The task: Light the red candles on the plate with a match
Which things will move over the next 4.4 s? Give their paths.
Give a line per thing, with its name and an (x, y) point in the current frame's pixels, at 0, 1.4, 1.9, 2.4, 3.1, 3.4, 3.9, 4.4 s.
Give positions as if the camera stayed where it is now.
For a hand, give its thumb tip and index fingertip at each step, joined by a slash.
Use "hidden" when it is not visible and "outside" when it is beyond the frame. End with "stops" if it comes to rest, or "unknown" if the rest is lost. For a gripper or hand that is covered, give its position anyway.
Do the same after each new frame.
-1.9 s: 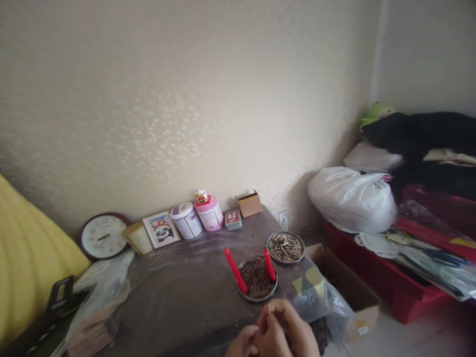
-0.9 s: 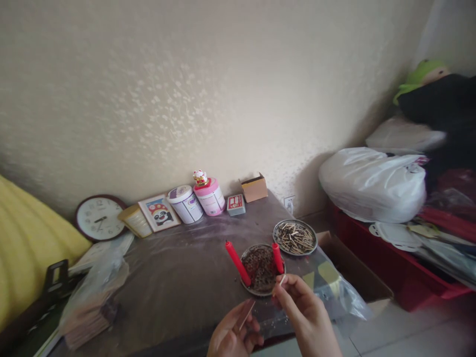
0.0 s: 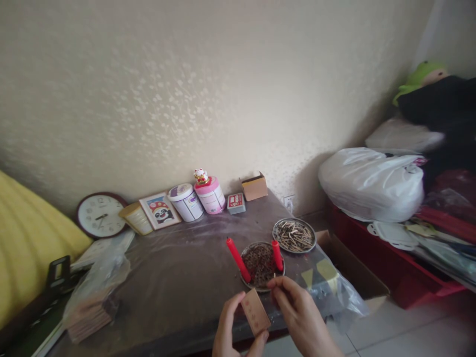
wooden matchstick: (273, 279) (264, 281) (279, 273) (273, 280) (260, 302) (261, 304) (259, 307) (259, 312)
flat brown matchbox striker: (255, 311) (248, 314) (244, 314) (248, 314) (246, 308) stops
left hand: (260, 326)/(241, 296) (237, 311)/(257, 313) (225, 319)/(251, 306) (229, 320)/(250, 305) (238, 318)/(248, 300) (243, 320)/(249, 300) unknown
right hand: (271, 284)/(267, 290) (266, 298)/(259, 300) (279, 278)/(278, 267) (279, 276)/(278, 278) (269, 299)/(266, 305) (271, 305)/(266, 311) (269, 312)/(265, 316) (270, 327)/(263, 326)

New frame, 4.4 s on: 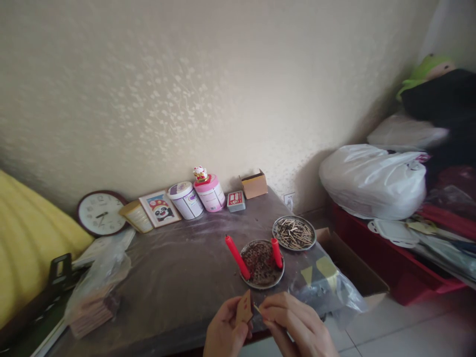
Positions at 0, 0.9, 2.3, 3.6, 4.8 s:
wooden matchstick: (258, 309) (263, 283) (266, 283) stops
flat brown matchbox striker: (245, 307) (200, 294) (200, 293) (200, 294) (195, 287)
left hand: (244, 320)/(249, 301) (191, 302)/(202, 287) (193, 302)/(203, 288) (192, 302)/(203, 289) (187, 294)/(199, 284)
right hand: (269, 325)/(262, 324) (274, 277)/(273, 292) (272, 275)/(274, 285) (272, 274)/(275, 288) (271, 277)/(273, 289)

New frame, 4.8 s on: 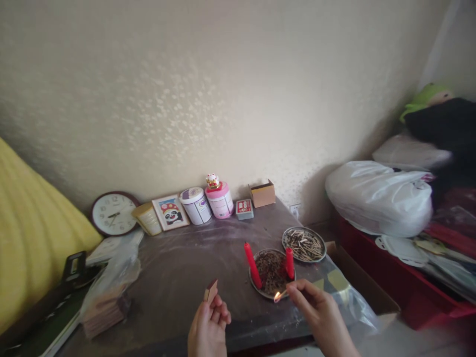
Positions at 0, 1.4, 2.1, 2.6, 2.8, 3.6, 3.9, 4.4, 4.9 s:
wooden matchstick: (283, 295) (253, 239) (252, 240) (253, 239) (255, 236) (296, 247) (296, 247) (296, 248) (301, 241)
flat brown matchbox striker: (211, 293) (193, 285) (194, 285) (195, 285) (195, 284) (199, 284) stops
left hand: (206, 298)/(214, 290) (186, 294)/(197, 284) (188, 293)/(197, 286) (188, 293)/(198, 284) (188, 293)/(198, 283) (192, 292)/(201, 284) stops
right hand: (288, 286)/(288, 299) (261, 239)/(262, 244) (258, 242)/(258, 245) (260, 241)/(259, 247) (263, 238)/(264, 241) (303, 250)/(303, 250) (303, 249)/(304, 251) (303, 251)/(303, 252) (308, 243)/(308, 246)

